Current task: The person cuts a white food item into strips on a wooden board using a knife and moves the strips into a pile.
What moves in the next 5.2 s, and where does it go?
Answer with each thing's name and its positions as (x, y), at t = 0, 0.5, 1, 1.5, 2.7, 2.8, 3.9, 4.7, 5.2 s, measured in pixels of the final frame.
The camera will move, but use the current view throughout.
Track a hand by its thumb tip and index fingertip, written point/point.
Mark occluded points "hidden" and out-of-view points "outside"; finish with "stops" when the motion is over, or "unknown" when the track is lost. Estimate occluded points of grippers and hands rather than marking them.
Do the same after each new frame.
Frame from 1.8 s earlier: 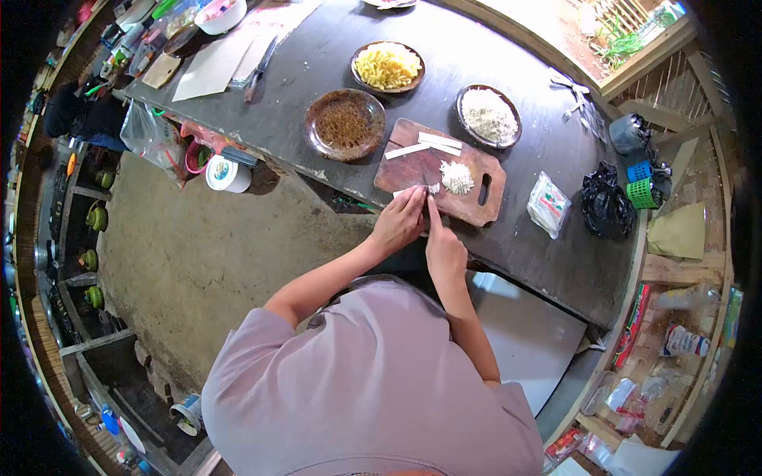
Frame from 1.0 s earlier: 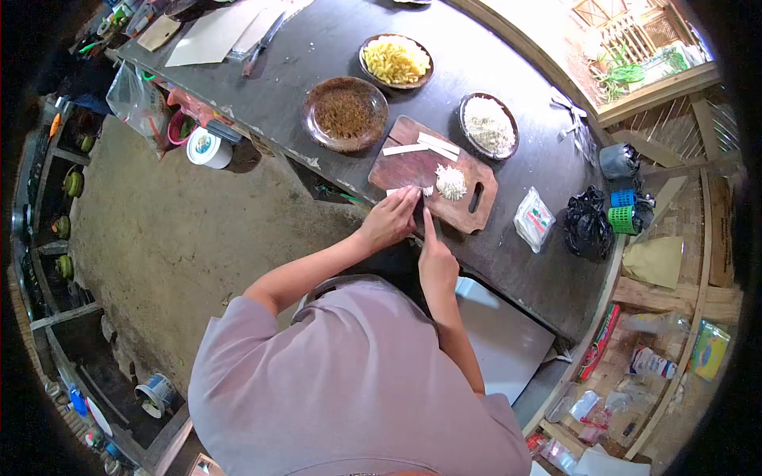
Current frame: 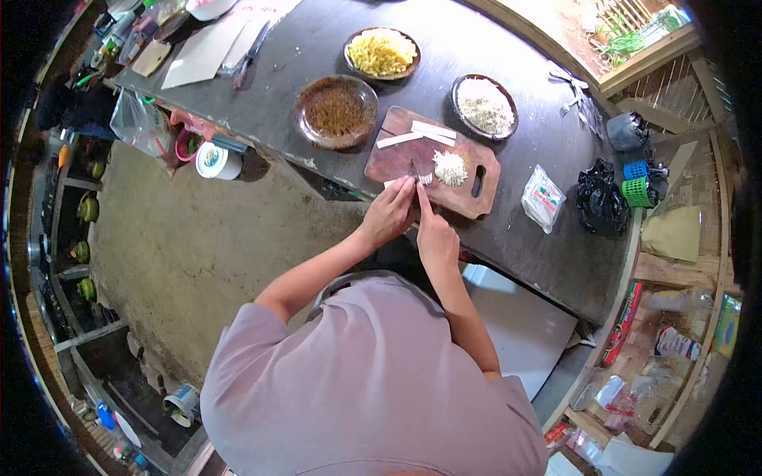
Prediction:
kitchen knife with dark blade: (419, 183) (421, 196) (428, 205) (428, 204) (426, 199) (429, 206) (414, 182) (416, 185) (412, 179)
right hand: (426, 214)/(422, 182) (434, 232)/(427, 196) (440, 239)/(434, 204) (441, 237)/(433, 202) (438, 232)/(432, 197) (441, 236)/(432, 202) (428, 215)/(421, 181) (429, 219)/(422, 185) (425, 214)/(419, 180)

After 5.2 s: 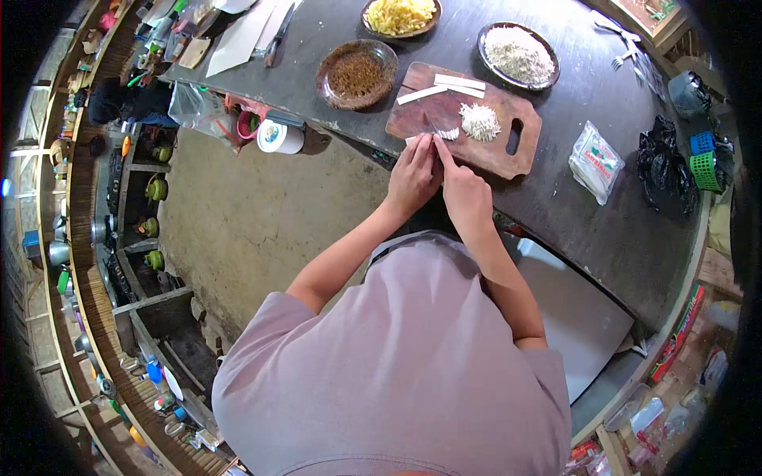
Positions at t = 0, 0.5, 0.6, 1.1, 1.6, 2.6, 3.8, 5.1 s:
kitchen knife with dark blade: (435, 134) (435, 135) (444, 152) (450, 161) (450, 162) (436, 142) (446, 164) (444, 162)
right hand: (453, 173)/(441, 135) (454, 172)/(439, 134) (464, 190)/(451, 152) (467, 200)/(454, 161) (468, 200)/(455, 162) (454, 181)/(441, 142) (463, 202)/(453, 165) (463, 197)/(448, 158)

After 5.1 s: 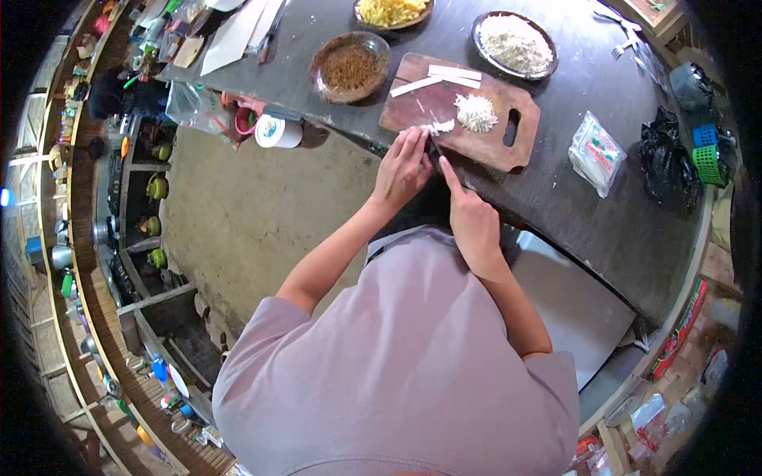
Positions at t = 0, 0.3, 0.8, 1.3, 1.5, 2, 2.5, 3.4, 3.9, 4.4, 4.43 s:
kitchen knife with dark blade: (439, 155) (427, 130) (429, 134) (433, 143) (434, 146) (428, 141) (426, 134) (426, 136) (421, 130) (441, 140) (449, 139)
left hand: (425, 154)/(422, 128) (425, 155)/(423, 128) (426, 155)/(423, 127) (425, 157)/(422, 130) (424, 155)/(421, 129) (423, 153)/(420, 128) (424, 157)/(420, 129) (423, 155)/(421, 128) (422, 156)/(421, 131) (412, 145)/(421, 128) (411, 145)/(422, 128)
right hand: (460, 190)/(443, 151) (448, 169)/(434, 130) (449, 176)/(434, 136) (454, 186)/(439, 145) (455, 187)/(439, 147) (451, 181)/(436, 141) (448, 174)/(434, 136) (450, 177)/(436, 137) (444, 169)/(427, 130) (458, 167)/(449, 139) (464, 165)/(456, 137)

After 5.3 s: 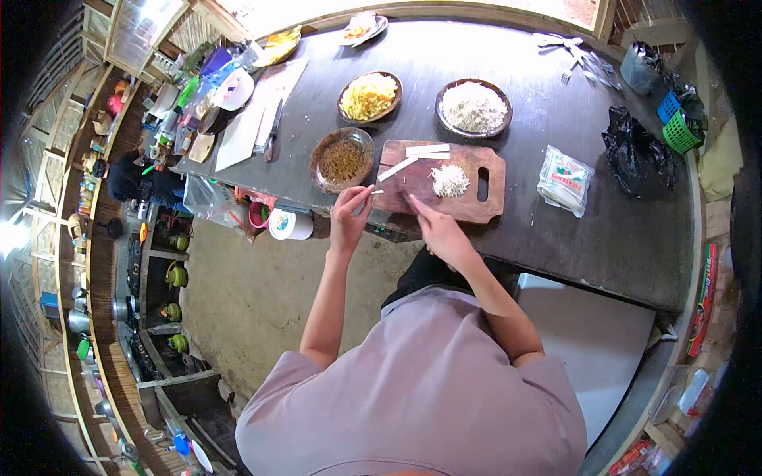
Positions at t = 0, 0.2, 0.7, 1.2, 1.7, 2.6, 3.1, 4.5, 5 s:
kitchen knife with dark blade: (410, 198) (441, 197) (434, 200) (453, 196) (451, 201) (449, 223) (455, 215) (442, 219) (442, 219)
flat white food strip: (376, 192) (382, 193) (389, 189) (422, 183) (416, 191) (427, 197) (426, 196) hidden hidden
left hand: (370, 195)/(371, 182) (376, 198)/(376, 185) (384, 193)/(385, 179) (413, 187)/(416, 173) (409, 195)/(411, 183) (423, 212)/(423, 199) (425, 213)/(423, 195) (426, 208)/(418, 189) (426, 209)/(418, 188)
right hand: (418, 211)/(412, 190) (445, 216)/(440, 192) (439, 220)/(435, 198) (465, 220)/(458, 195) (466, 217)/(455, 197) (453, 243)/(450, 203) (465, 244)/(466, 223) (453, 247)/(450, 223) (453, 250)/(448, 226)

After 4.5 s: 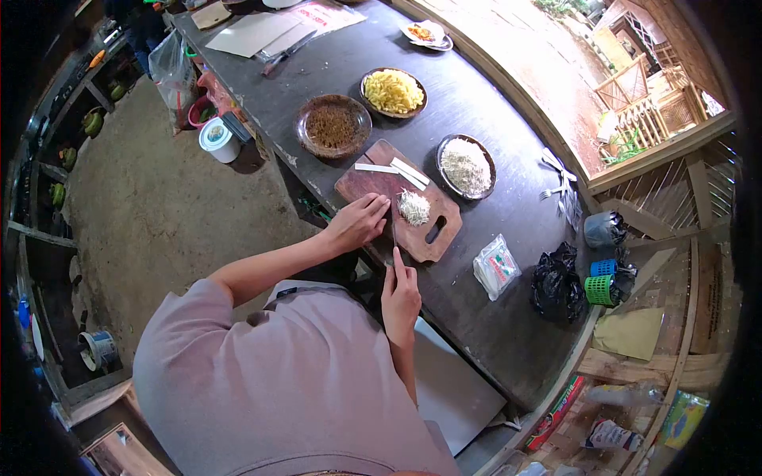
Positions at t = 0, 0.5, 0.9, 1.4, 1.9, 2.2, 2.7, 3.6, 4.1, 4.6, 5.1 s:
kitchen knife with dark blade: (394, 238) (392, 238) (391, 220) (392, 226) (392, 234) (390, 235) (390, 237) (388, 229) (390, 242) (391, 242) (388, 234)
right hand: (389, 267)/(398, 245) (387, 269)/(394, 247) (385, 251)/(393, 228) (386, 256)/(394, 234) (387, 261)/(395, 240) (385, 266)/(393, 245) (385, 267)/(393, 245) (384, 255)/(391, 235) (384, 271)/(392, 250) (383, 270)/(395, 248) (381, 260)/(390, 239)

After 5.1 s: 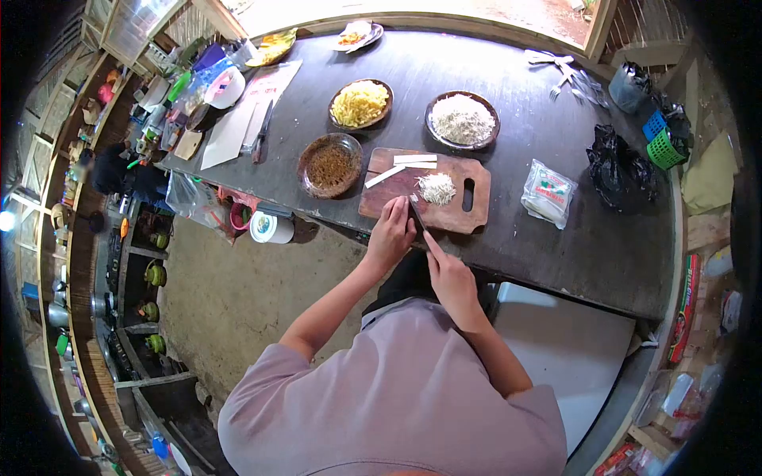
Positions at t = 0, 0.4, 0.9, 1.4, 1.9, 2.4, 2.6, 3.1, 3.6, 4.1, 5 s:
right hand: (429, 253)/(426, 230) (431, 255)/(428, 232) (424, 241)/(422, 219) (422, 239)/(420, 217) (434, 259)/(431, 237) (431, 258)/(429, 235) (424, 245)/(422, 224) (429, 260)/(427, 238) (422, 240)/(421, 218) (423, 249)/(421, 227) (430, 264)/(428, 242)

